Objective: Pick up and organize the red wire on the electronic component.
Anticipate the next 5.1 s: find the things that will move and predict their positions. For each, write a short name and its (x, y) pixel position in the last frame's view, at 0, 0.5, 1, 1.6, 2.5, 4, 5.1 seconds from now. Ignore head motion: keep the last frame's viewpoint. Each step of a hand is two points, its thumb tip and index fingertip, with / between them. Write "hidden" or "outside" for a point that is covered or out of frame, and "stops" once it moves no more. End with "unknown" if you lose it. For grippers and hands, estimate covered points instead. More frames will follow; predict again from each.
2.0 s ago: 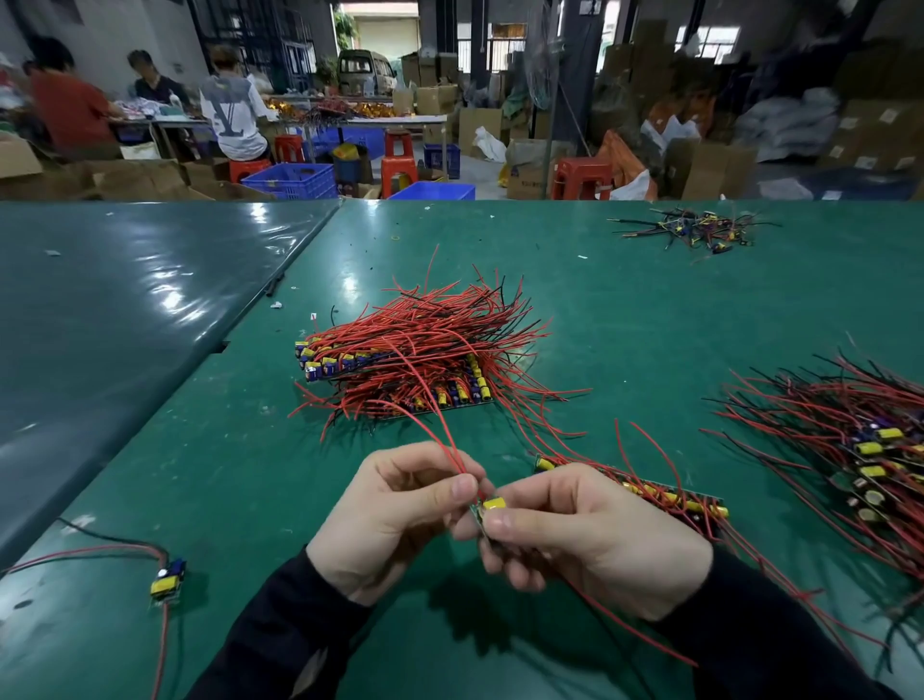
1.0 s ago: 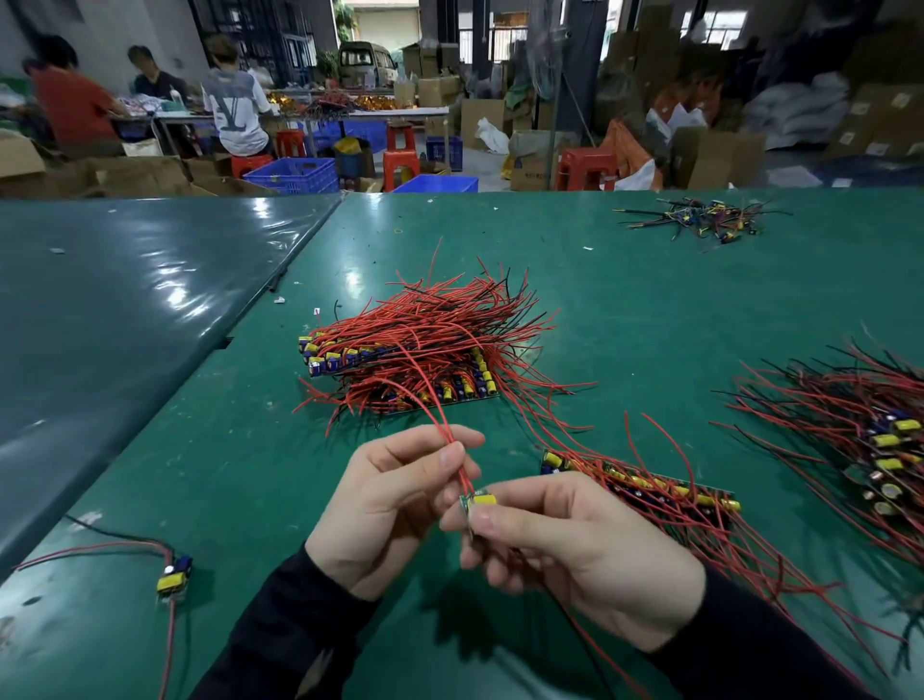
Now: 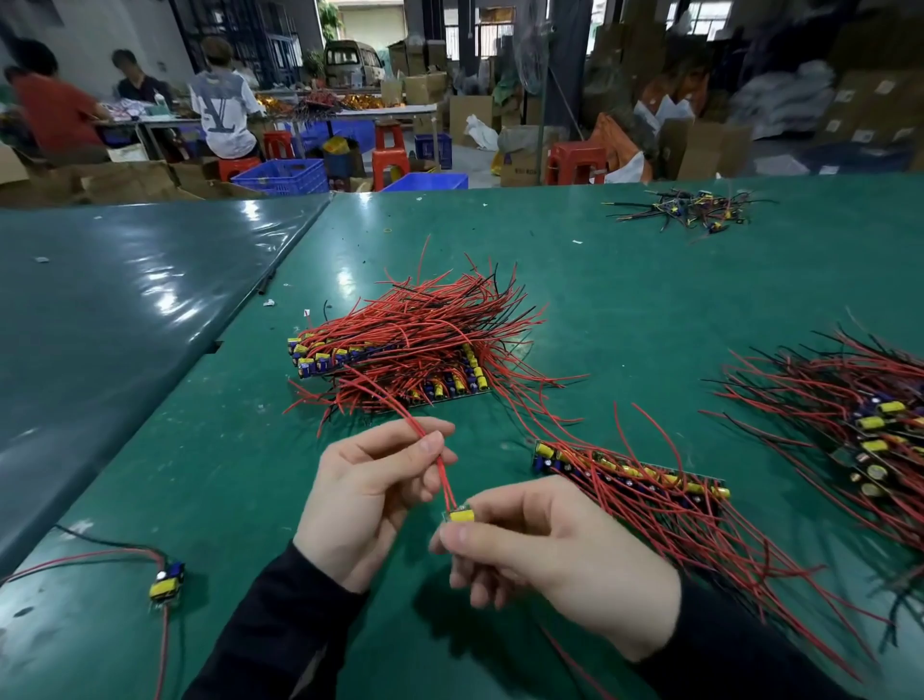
small circuit board with red wires: (461, 517) (443, 548) (436, 573) (430, 582) (483, 533) (450, 440) (478, 481)
left hand: (443, 449)/(456, 437) (434, 445)/(443, 436) (410, 442)/(424, 437) (400, 426)/(411, 404) (471, 490)/(472, 468) (434, 433)/(454, 427) (467, 453)/(484, 427)
right hand: (433, 536)/(434, 559) (419, 569)/(439, 595) (410, 597)/(429, 622) (407, 602)/(410, 613) (468, 494)/(456, 519) (477, 487)/(488, 464) (461, 491)/(454, 511)

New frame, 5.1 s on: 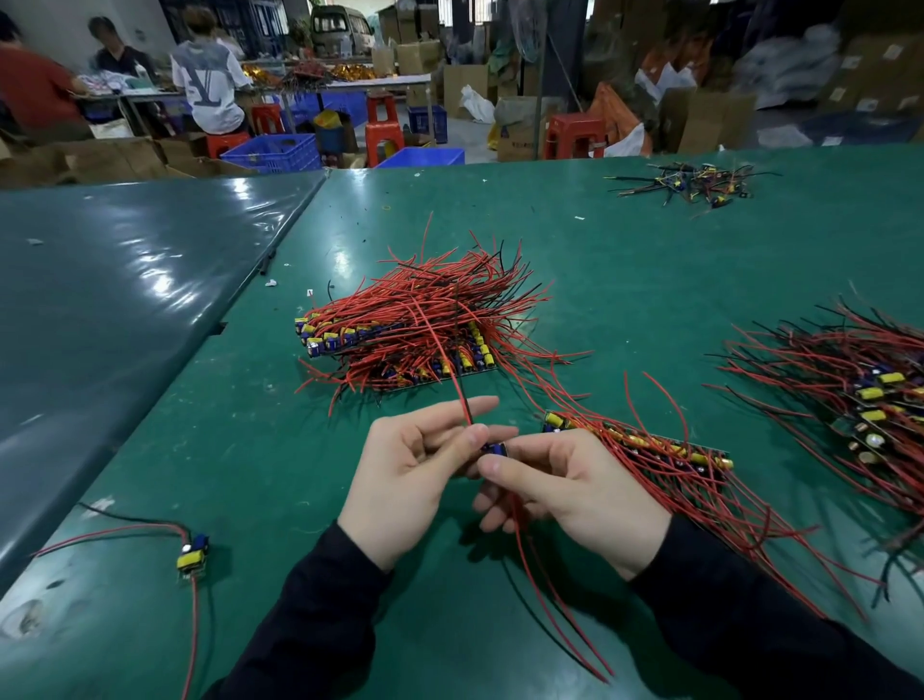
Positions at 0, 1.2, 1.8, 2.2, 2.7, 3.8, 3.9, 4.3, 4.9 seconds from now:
small circuit board with red wires: (494, 455) (513, 490) (501, 537) (510, 552) (508, 568) (508, 565) (512, 554) (510, 510) (512, 515)
left hand: (482, 429)/(498, 403) (477, 424)/(503, 431) (456, 422)/(470, 403) (443, 411)/(456, 394) (429, 408)/(439, 375) (396, 386)/(397, 383) (391, 385)/(391, 380) (488, 460)/(502, 450) (468, 438)/(473, 439)
right hand: (478, 465)/(471, 484) (482, 455)/(474, 484) (463, 494)/(469, 532) (458, 506)/(466, 546) (451, 522)/(465, 562) (458, 519)/(471, 556) (461, 510)/(473, 549) (476, 471)/(471, 502) (476, 473)/(480, 512)

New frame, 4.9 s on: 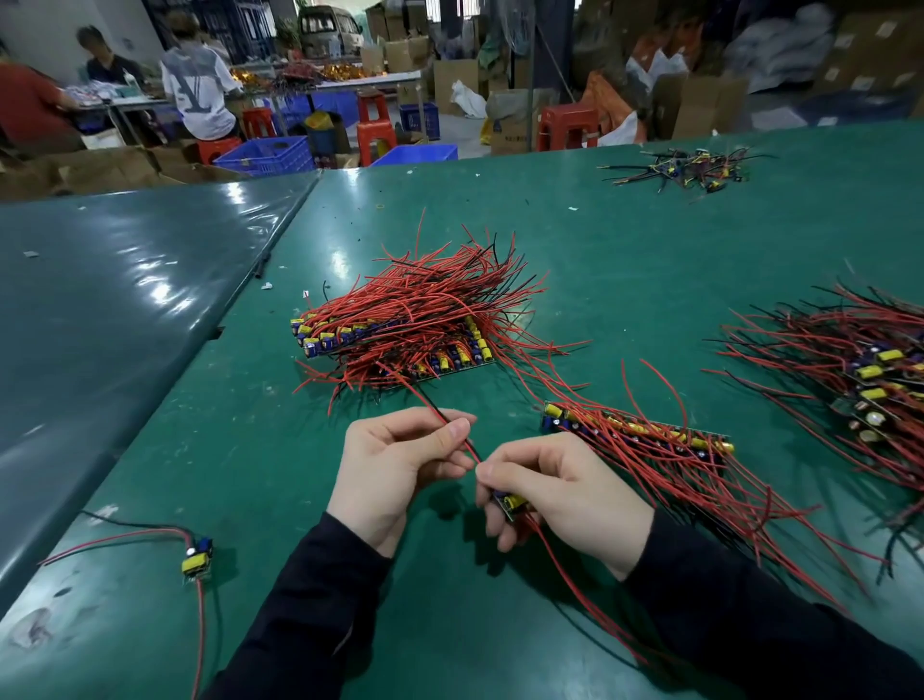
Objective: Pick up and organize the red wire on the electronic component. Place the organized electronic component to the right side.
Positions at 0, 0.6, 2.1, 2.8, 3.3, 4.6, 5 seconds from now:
small circuit board with red wires: (510, 504) (513, 520) hidden (838, 377) stops
strip of joined circuit boards with red wires: (638, 434) (638, 434) (638, 434) (556, 441) (560, 456) (561, 480) (589, 444)
small circuit board with red wires: hidden hidden hidden (490, 425) (496, 442) (486, 448) (359, 379)
left hand: (467, 431)/(472, 432) (413, 396)/(430, 394) unknown
right hand: (476, 466)/(481, 504) (470, 484)/(479, 523) unknown

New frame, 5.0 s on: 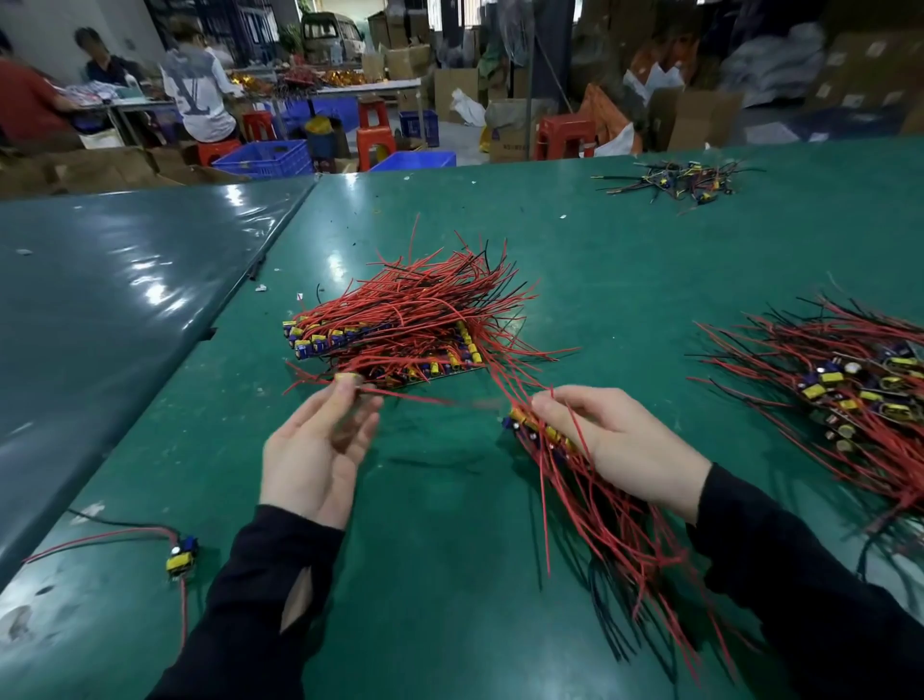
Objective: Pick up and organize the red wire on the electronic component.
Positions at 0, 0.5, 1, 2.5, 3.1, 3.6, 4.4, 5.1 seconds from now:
small circuit board with red wires: (348, 381) (456, 413) (502, 458) (499, 486) (502, 496) (497, 473) (500, 497) (512, 508)
left hand: (352, 383)/(358, 380) (456, 424)/(471, 406) (514, 489)/(501, 464) (496, 463)/(510, 445) (498, 467)/(497, 442) (485, 445)/(494, 418) (492, 446)/(489, 437) (473, 436)/(475, 433)
right hand: (528, 401)/(529, 434) (549, 393)/(534, 380) (499, 445)/(497, 442) (485, 467)/(487, 511) (485, 476)/(490, 522) (476, 471)/(487, 510) (473, 466)/(473, 496) (478, 474)/(487, 519)

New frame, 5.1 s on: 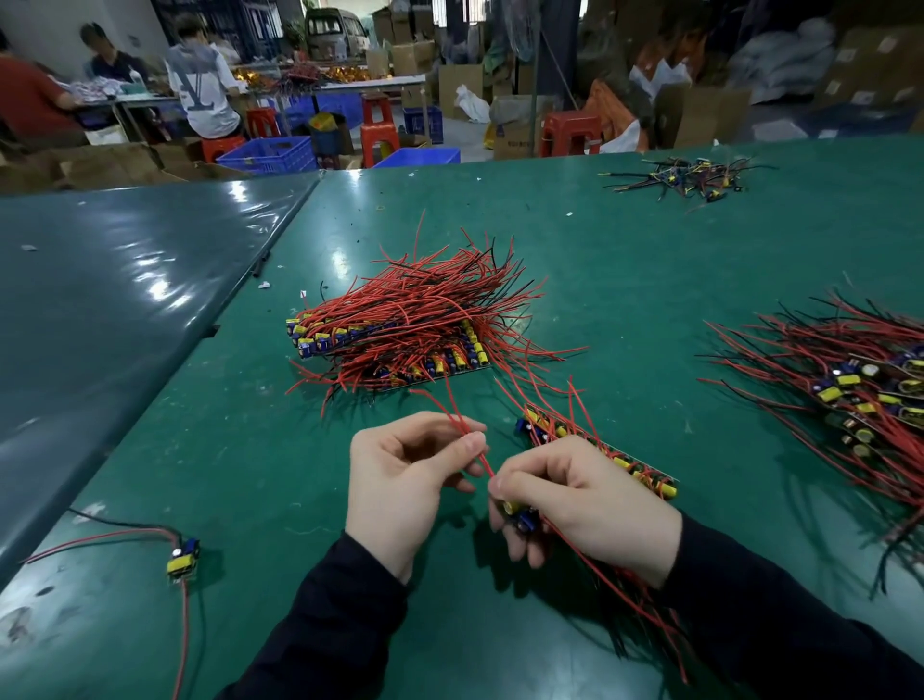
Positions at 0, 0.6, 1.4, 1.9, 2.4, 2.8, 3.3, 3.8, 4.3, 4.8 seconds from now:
small circuit board with red wires: (520, 514) (517, 543) (517, 542) (519, 550) (515, 564) (512, 455) (495, 415) (474, 454) (502, 455) (504, 446)
left hand: (480, 439)/(482, 436) (450, 419)/(459, 413) (400, 394)/(399, 414) (392, 402)/(378, 426) (405, 412)/(384, 433) (421, 409)/(457, 407) (414, 389)/(471, 389) (459, 427)/(474, 429) (487, 447)/(481, 411) (498, 447)/(503, 439)
right hand: (485, 478)/(494, 525) (475, 512)/(489, 560) (483, 516)/(493, 558) (481, 523)/(491, 567) (475, 538)/(488, 581) (508, 428)/(477, 434) (501, 439)/(520, 432) (492, 479)/(485, 479) (483, 479)/(484, 484) (487, 456)/(490, 485)

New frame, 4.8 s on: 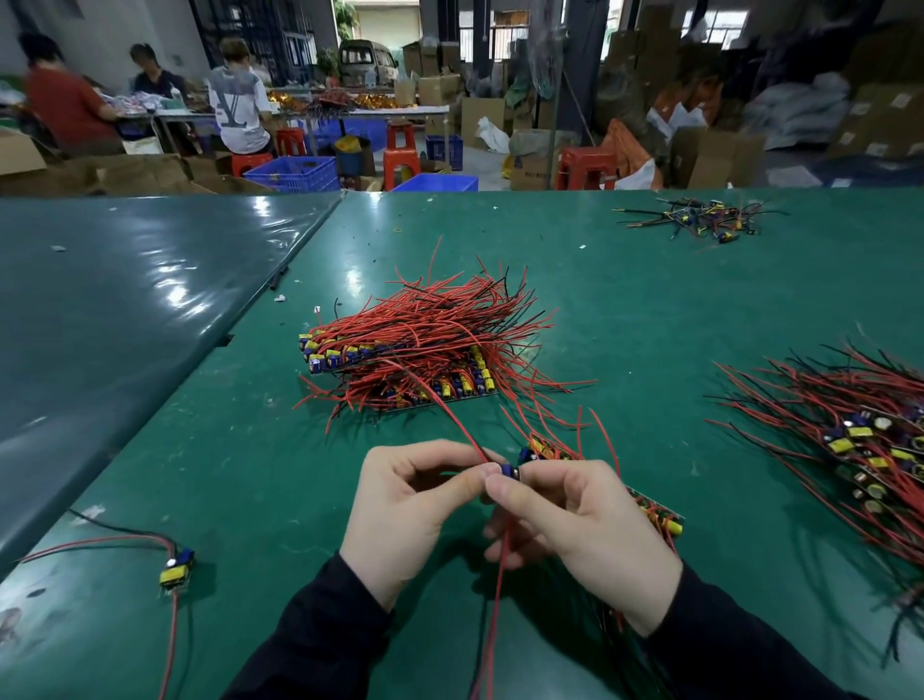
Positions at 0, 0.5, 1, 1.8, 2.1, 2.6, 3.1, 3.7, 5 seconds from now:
small circuit board with red wires: (507, 476) (496, 502) (498, 501) (495, 501) (492, 508) (489, 524) (478, 553) (470, 597) (522, 567)
left hand: (500, 476)/(506, 469) (504, 506)/(509, 474) (495, 487)/(500, 463) (484, 470)/(478, 455) (474, 464)/(472, 454) (462, 454)/(468, 447) (431, 439)/(445, 428) (435, 426)/(442, 426) (402, 409)/(395, 408)
right hand: (489, 485)/(490, 514) (471, 512)/(473, 543) (482, 511)/(475, 542) (484, 516)/(473, 547) (475, 516)/(472, 553) (472, 535)/(473, 568) (461, 562)/(470, 596) (446, 558)/(435, 565) (474, 533)/(493, 577)

